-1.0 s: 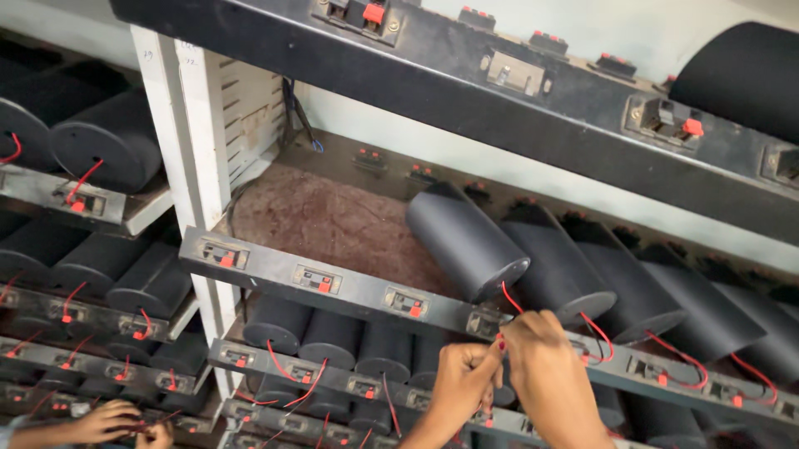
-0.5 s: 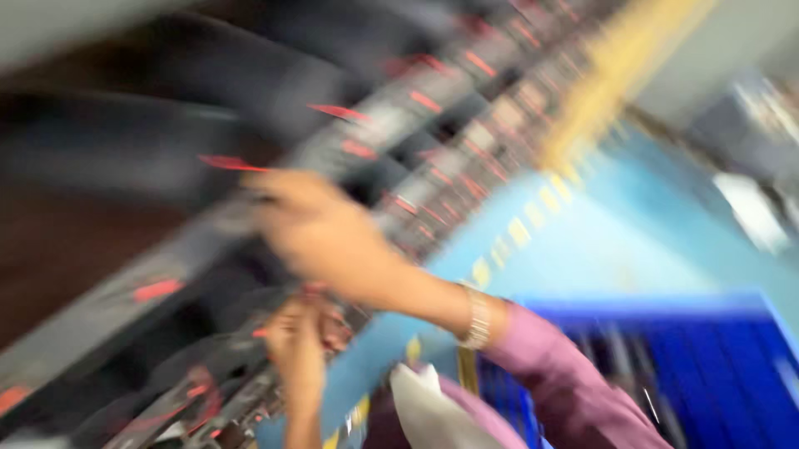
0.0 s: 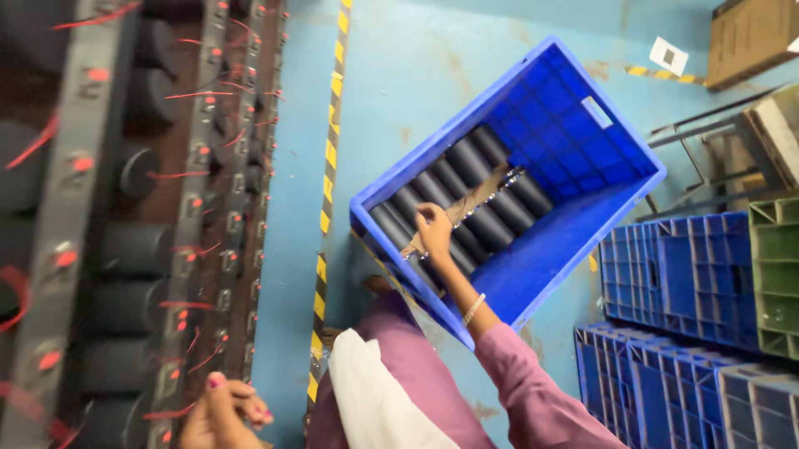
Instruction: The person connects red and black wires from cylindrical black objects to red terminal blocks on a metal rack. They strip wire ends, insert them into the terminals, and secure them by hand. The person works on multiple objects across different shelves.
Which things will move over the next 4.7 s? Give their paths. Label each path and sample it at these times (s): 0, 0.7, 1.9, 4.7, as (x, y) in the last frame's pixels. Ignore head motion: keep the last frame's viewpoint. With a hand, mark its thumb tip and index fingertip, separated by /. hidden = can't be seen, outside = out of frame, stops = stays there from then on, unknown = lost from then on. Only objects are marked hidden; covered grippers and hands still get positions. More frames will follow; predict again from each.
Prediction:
black cylinder with wires: (452, 256) (440, 272) (471, 211) hidden
left hand: (203, 369)/(241, 385) (387, 256)/(386, 251) unknown
right hand: (409, 193)/(410, 182) (421, 264)/(444, 239) (430, 207)/(462, 184) unknown

